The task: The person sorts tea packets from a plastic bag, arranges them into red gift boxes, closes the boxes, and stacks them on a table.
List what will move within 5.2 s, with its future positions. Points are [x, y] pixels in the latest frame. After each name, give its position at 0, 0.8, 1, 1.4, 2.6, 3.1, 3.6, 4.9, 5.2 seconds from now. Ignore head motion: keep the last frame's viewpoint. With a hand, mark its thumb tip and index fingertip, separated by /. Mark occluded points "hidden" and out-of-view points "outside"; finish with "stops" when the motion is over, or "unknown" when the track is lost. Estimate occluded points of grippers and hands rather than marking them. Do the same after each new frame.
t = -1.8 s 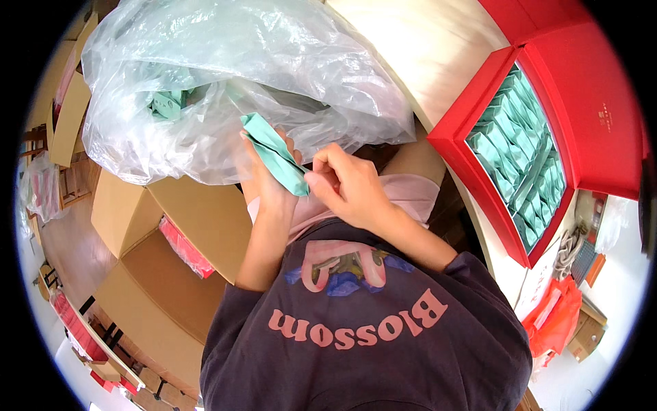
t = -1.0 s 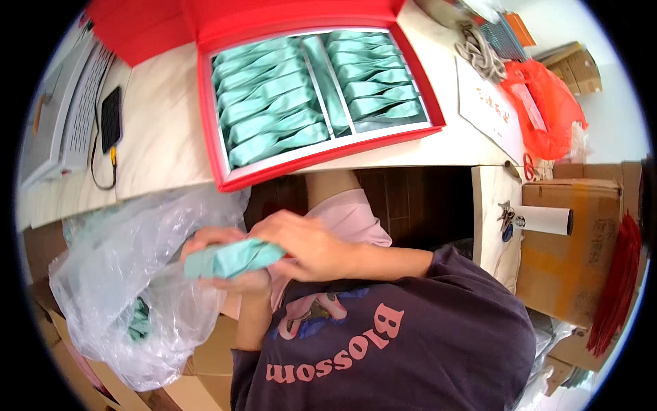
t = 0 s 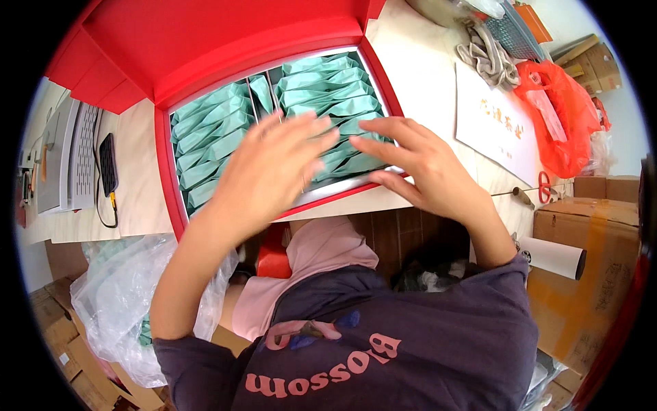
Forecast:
translucent sheet with gold lettering: [498, 120] [498, 120] [498, 120] [498, 120] [498, 120] [498, 122] [424, 68] [276, 133] [276, 133]
left hand: [315, 166]/[332, 134] [280, 72]/[280, 65] [269, 69]/[273, 64] [297, 78]/[298, 58] [301, 59]/[300, 34] [237, 77]/[241, 53] [181, 104]/[188, 81] [104, 60]/[118, 47] [73, 97]/[103, 68]
right hand: [377, 177]/[364, 147] [347, 76]/[328, 59] [345, 77]/[328, 58] [364, 51]/[355, 44] [452, 121]/[467, 130] [460, 123]/[465, 129] [410, 116]/[405, 98] [381, 67]/[381, 46] [433, 59]/[422, 42]

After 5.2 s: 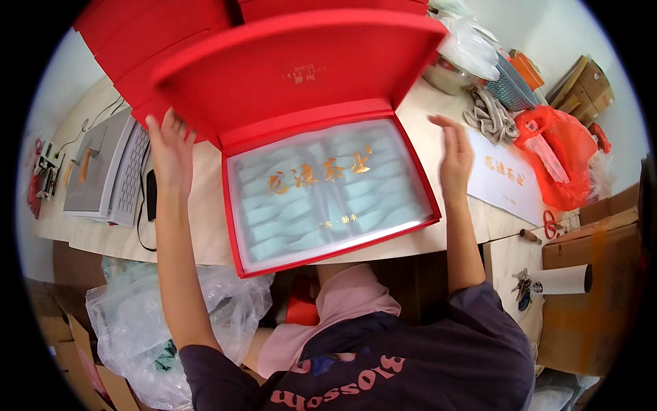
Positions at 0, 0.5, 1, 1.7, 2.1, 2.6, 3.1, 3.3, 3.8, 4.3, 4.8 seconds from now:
red gift box: [326, 185] [327, 188] [333, 217] [353, 141] hidden outside stops
left hand: [150, 113]/[174, 100] [233, 234]/[237, 217] [278, 304]/[267, 282] [249, 277]/[216, 199] unknown
right hand: [445, 130]/[437, 117] [439, 172]/[420, 176] [435, 173]/[413, 177] [480, 159]/[458, 147] unknown

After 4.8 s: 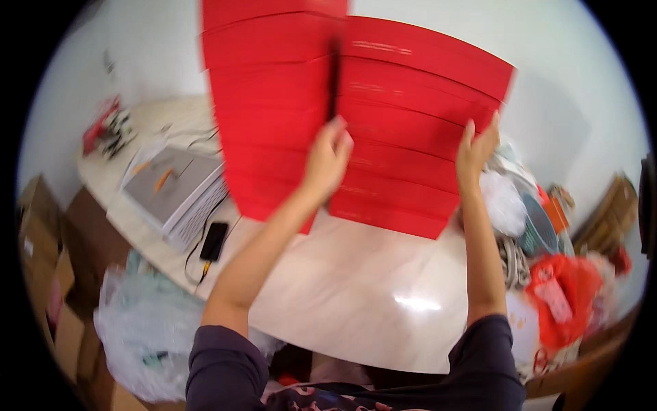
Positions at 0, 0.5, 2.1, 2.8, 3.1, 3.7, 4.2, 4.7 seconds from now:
red gift box: hidden hidden outside hidden outside [243, 301] [324, 217] [330, 217]
clear plastic wrapper: hidden hidden outside hidden outside [260, 355] [329, 212] [413, 133]
left hand: [341, 135]/[335, 121] [196, 380]/[199, 373] outside unknown
right hand: [467, 120]/[492, 112] [184, 262]/[169, 251] [282, 255]/[281, 245] outside/[134, 399] outside/[111, 367] [424, 330]/[426, 272] [399, 154]/[414, 148] [536, 72]/[526, 68]

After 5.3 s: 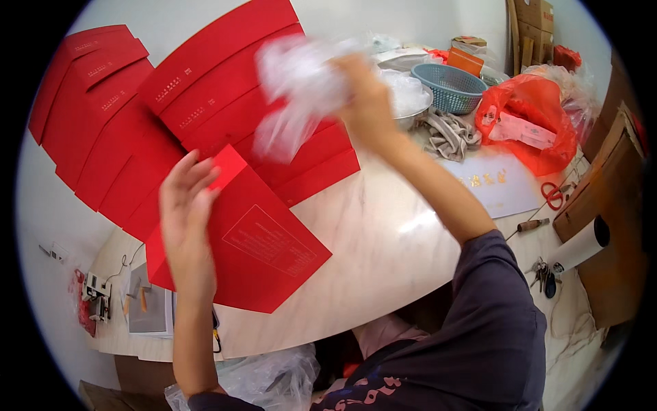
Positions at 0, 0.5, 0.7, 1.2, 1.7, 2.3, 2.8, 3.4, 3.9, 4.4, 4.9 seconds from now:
red gift box: [241, 241] [241, 241] [241, 241] [241, 241] [240, 239] [290, 279] [298, 282] [307, 280] [303, 291] [311, 284] [321, 283]
clear plastic wrapper: [300, 87] [387, 94] [383, 95] [381, 99] [377, 105] stops
left hand: [208, 189]/[205, 159] [183, 326]/[188, 321] [185, 343]/[189, 339] [207, 317]/[195, 305] [239, 287]/[220, 269] [271, 352]/[262, 342] [287, 357]/[274, 344] [284, 362]/[263, 344] [245, 348]/[222, 331] [189, 252]/[187, 246] [216, 303]/[216, 291]
right hand: [345, 99]/[337, 66] [381, 112]/[384, 113] [372, 120]/[377, 122] [346, 124]/[336, 114] [274, 202]/[275, 158] [308, 318]/[283, 327] [368, 256]/[366, 238] [395, 225]/[395, 226] [394, 194]/[383, 192] [306, 278]/[290, 255] [317, 289]/[301, 263]

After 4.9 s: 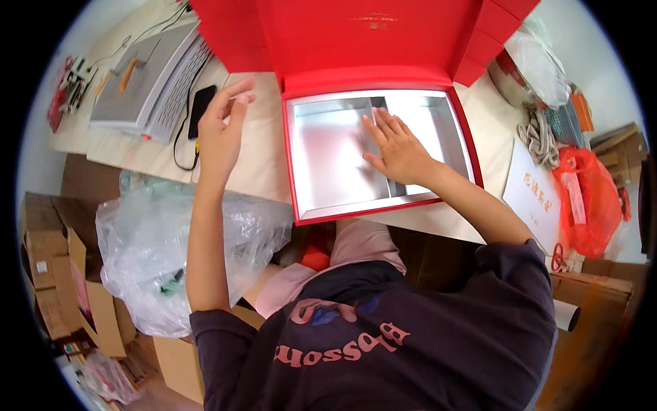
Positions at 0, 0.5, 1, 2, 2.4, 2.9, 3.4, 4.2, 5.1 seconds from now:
red gift box: [378, 152] [348, 157] stops
large clear plastic bag of tea packets: [180, 252] [180, 252] [180, 252] [190, 266] [169, 253] [147, 233] [166, 205] [163, 199] [161, 224]
left hand: [243, 98]/[250, 83] [215, 274]/[216, 264] [240, 246]/[223, 233] [198, 328]/[194, 346] [136, 316]/[133, 309] [48, 243]/[40, 231] [112, 287]/[107, 286] [237, 243]/[230, 237] [208, 238]/[201, 229]
right hand: [366, 155]/[368, 116] [333, 167]/[322, 141] [250, 222]/[233, 213] [220, 242]/[227, 215] [230, 224]/[234, 193] [130, 211]/[136, 213] [140, 160]/[142, 161] [104, 119]/[101, 123] [98, 168]/[92, 170]

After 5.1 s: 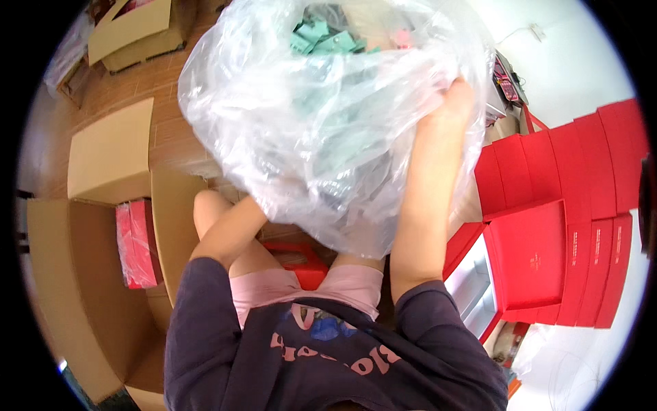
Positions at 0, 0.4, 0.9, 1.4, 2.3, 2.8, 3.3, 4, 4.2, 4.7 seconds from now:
large clear plastic bag of tea packets: [334, 113] [291, 122] [299, 159] [343, 196] stops
green tea packets: hidden hidden hidden hidden [304, 224] [302, 192] [283, 209] [274, 200] [270, 211] [262, 227]
green tea packet: hidden hidden hidden hidden hidden [320, 201] [341, 242] [320, 224] [320, 223] [307, 224]
left hand: [299, 160]/[304, 148] [245, 217]/[248, 204] [258, 252]/[261, 240] [174, 271]/[173, 260] [300, 225]/[303, 198] [316, 213]/[300, 185] [294, 202]/[294, 182] [300, 187]/[269, 175] [291, 203]/[275, 188] [275, 221]/[267, 200]
right hand: [455, 63]/[441, 45] [435, 102]/[423, 92] [424, 122]/[412, 114] [396, 217]/[406, 191] [323, 221]/[350, 205] [317, 227]/[328, 212] [365, 219]/[363, 215] [323, 243]/[333, 243] [317, 242]/[326, 247] [304, 235]/[322, 244]

